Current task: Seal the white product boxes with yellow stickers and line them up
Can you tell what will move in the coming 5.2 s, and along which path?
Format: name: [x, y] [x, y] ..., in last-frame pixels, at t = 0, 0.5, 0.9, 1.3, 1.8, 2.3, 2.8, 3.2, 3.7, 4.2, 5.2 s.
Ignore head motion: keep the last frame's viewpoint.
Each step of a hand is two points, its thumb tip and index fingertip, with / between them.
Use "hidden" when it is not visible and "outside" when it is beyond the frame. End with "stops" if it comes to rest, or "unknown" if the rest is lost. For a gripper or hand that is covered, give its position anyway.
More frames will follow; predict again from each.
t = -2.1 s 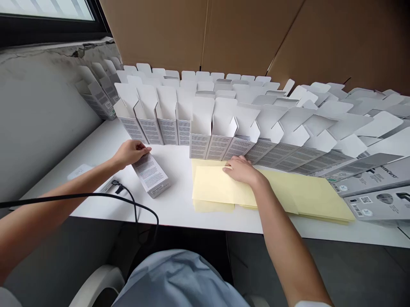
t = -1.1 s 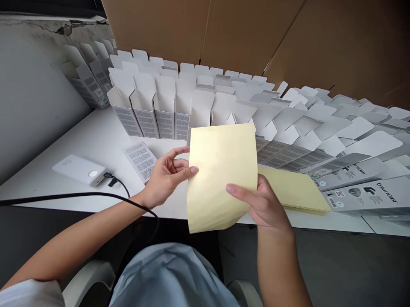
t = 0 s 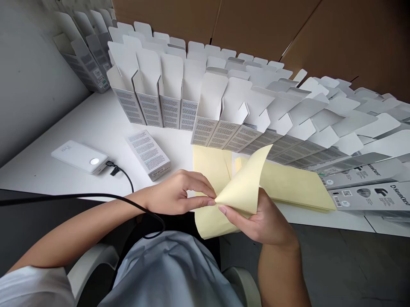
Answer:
yellow sticker sheet: [233, 194] [233, 197] [231, 197] [230, 199] [229, 200] [227, 202] [273, 192] [260, 178] stops
left hand: [214, 205]/[218, 204] [213, 203]/[218, 205] [212, 203]/[218, 205] [214, 207]/[220, 208] [212, 204]/[219, 206] [211, 198]/[212, 200] [196, 180]/[197, 181] [190, 176]/[193, 175] [171, 188]/[177, 188] [165, 176]/[161, 153] [162, 171]/[164, 154]
right hand: [223, 208]/[222, 207] [224, 207]/[225, 207] [224, 208]/[224, 207] [225, 209]/[225, 208] [224, 208]/[225, 207] [222, 207]/[219, 205] [264, 172]/[264, 170] [250, 160]/[248, 155] [195, 180]/[189, 194] [183, 169]/[182, 176] [162, 166]/[163, 172]

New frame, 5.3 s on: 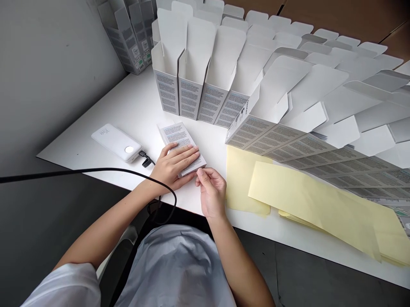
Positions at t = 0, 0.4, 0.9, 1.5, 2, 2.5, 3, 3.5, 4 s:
left hand: [195, 172]/[200, 154] [195, 172]/[200, 154] [195, 172]/[200, 154] [195, 173]/[200, 155] [195, 173]/[200, 154] [194, 174]/[199, 153] [195, 174]/[200, 153] [195, 173]/[197, 144] [188, 168]/[166, 129]
right hand: [199, 170]/[198, 175] [198, 170]/[198, 176] [196, 169]/[198, 175] [196, 169]/[198, 175] [206, 162]/[207, 167] [191, 168]/[201, 159] unknown

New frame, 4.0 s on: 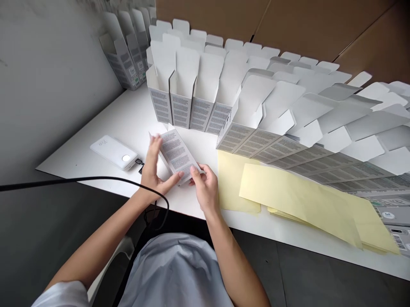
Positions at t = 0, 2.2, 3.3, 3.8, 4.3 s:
white product box: [177, 155] [217, 117] stops
white product box: [119, 58] [123, 67] [200, 163] [202, 169] [202, 169]
yellow sticker sheet: [299, 200] [299, 200] [293, 196] [290, 197] [309, 187]
left hand: [182, 172]/[161, 137] [118, 67]/[110, 66] [190, 138]/[179, 136] [200, 143]/[192, 137] [229, 166]/[220, 160]
right hand: [191, 167]/[191, 166] [213, 185]/[206, 188] [302, 180]/[295, 175] [276, 186]/[275, 169] [351, 184]/[354, 182]

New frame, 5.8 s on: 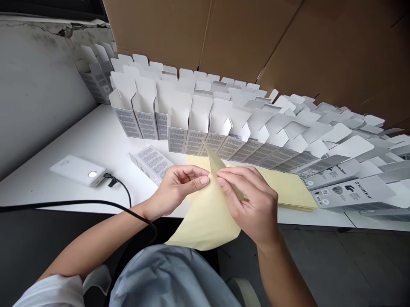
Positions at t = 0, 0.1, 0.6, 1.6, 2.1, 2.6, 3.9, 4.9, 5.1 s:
white product box: [152, 163] [152, 163] [152, 163] [152, 163] [152, 163] [152, 163] [163, 162] [154, 168] [153, 168]
yellow sticker sheet: [208, 207] [207, 211] [209, 202] [206, 199] [206, 199] [208, 199] [242, 184] stops
left hand: [210, 181]/[211, 179] [211, 181]/[213, 180] [210, 183]/[211, 186] [208, 190]/[215, 192] [207, 190]/[215, 192] [208, 190]/[214, 191] [184, 175]/[177, 156] [168, 188]/[170, 173] [168, 187]/[169, 173]
right hand: [222, 180]/[217, 176] [222, 182]/[217, 177] [223, 187]/[218, 187] [224, 191]/[223, 204] [221, 191]/[218, 201] [223, 189]/[219, 196] [218, 179]/[217, 179] [176, 185]/[172, 184] [174, 186]/[170, 185]

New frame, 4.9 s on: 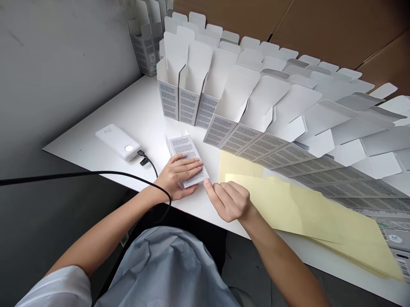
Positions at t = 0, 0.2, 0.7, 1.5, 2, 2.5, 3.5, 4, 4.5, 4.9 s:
right hand: [210, 188]/[204, 185] [208, 187]/[202, 185] [204, 191]/[200, 189] [206, 190]/[202, 191] [201, 182]/[198, 181] [201, 181]/[200, 182] [205, 180]/[198, 177] [204, 180]/[197, 177] [199, 181]/[198, 170] [201, 173]/[198, 166]

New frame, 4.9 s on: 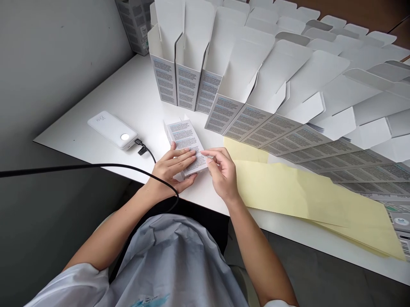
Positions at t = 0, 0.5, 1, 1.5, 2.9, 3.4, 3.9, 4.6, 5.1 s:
white product box: [186, 146] [188, 147] [189, 148] [188, 152] [201, 91] stops
white product box: [135, 24] [135, 24] [135, 24] [135, 24] [135, 24] outside outside [194, 154] [197, 157]
yellow sticker sheet: [290, 190] [290, 190] [290, 190] [290, 190] [290, 190] [290, 190] [290, 190] [303, 200] [310, 209]
left hand: [195, 175]/[199, 157] [196, 176]/[198, 150] [193, 180]/[191, 146] [184, 162]/[167, 135] [130, 20]/[126, 18] [139, 21]/[137, 17] [98, 15]/[96, 11] [197, 134]/[190, 123] [202, 182]/[195, 176]
right hand: [203, 161]/[200, 153] [188, 169]/[199, 153] [206, 158]/[205, 149] [204, 179]/[202, 159] unknown

